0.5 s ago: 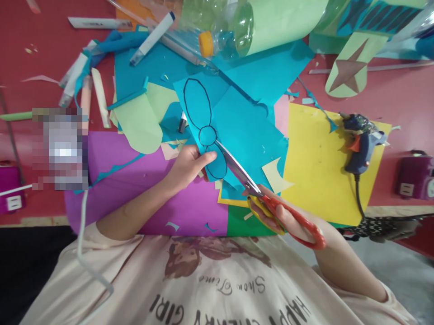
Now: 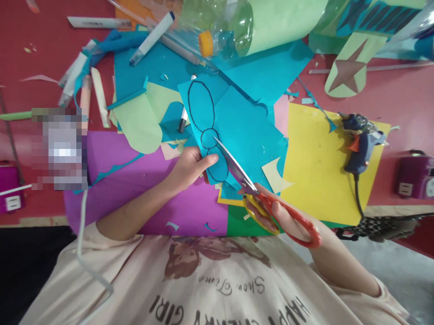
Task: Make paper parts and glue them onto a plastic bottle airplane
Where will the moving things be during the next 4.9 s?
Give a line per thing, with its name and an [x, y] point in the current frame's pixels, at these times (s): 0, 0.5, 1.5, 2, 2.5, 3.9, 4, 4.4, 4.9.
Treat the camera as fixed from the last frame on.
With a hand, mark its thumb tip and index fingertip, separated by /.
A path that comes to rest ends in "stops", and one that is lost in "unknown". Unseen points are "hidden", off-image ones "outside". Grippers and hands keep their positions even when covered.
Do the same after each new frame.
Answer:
blue paper propeller cutout: [210, 138] [209, 138] [214, 135] [210, 139] [214, 149] [213, 148] [213, 147] stops
left hand: [221, 157]/[208, 171] [220, 157]/[207, 168] [216, 155]/[200, 164] [210, 145]/[197, 157] [220, 158]/[212, 176] [222, 158]/[214, 173] [221, 158]/[212, 174] [219, 157]/[211, 174] [218, 154]/[208, 171]

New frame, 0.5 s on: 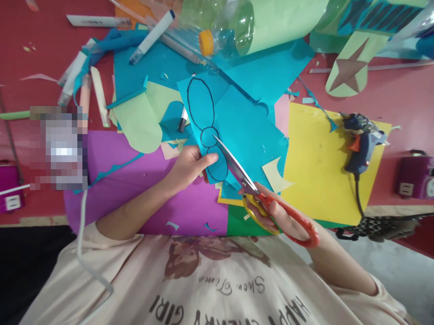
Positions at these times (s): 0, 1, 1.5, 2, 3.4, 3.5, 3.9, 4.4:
blue paper propeller cutout: [210, 137] [214, 135] [210, 138] [215, 149] [213, 148] [213, 147] stops
left hand: [220, 157]/[207, 168] [217, 154]/[200, 164] [210, 144]/[197, 157] [220, 157]/[212, 176] [223, 158]/[214, 173] [221, 158]/[212, 174] [219, 157]/[211, 173] [218, 153]/[208, 171]

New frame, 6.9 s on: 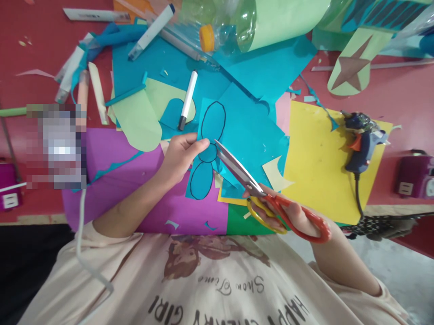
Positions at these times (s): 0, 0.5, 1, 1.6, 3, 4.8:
blue paper propeller cutout: hidden [212, 158] [213, 158] [221, 158] [228, 155] [224, 167]

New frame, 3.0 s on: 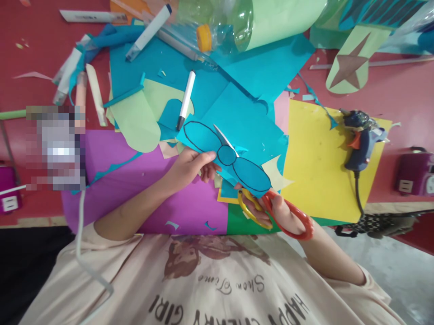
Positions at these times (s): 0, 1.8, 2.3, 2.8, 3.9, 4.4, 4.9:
blue paper propeller cutout: [227, 155] [223, 167] [225, 170] [224, 170] [219, 178] [216, 182] [216, 183]
left hand: [217, 156]/[215, 174] [213, 151]/[200, 164] [219, 155]/[203, 168] [215, 155]/[200, 166] unknown
right hand: [276, 201]/[235, 197] [285, 208]/[254, 208] unknown

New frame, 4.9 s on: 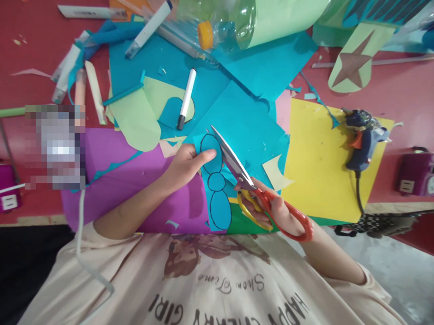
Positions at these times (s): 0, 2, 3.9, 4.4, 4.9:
blue paper propeller cutout: [216, 182] [197, 189] [176, 157] [178, 158] [174, 144]
left hand: [215, 152]/[189, 161] [217, 157]/[187, 160] [208, 147]/[207, 164] [215, 147]/[210, 166] [210, 145]/[206, 162]

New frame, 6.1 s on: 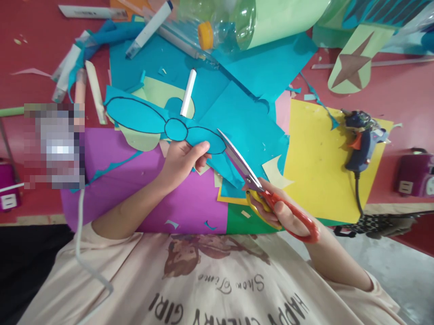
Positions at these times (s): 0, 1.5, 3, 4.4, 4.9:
blue paper propeller cutout: [176, 129] [186, 125] [194, 127] [197, 127] [206, 133]
left hand: [209, 145]/[203, 160] [211, 149]/[203, 161] [217, 156]/[205, 169] [211, 144]/[198, 160] [214, 152]/[203, 167]

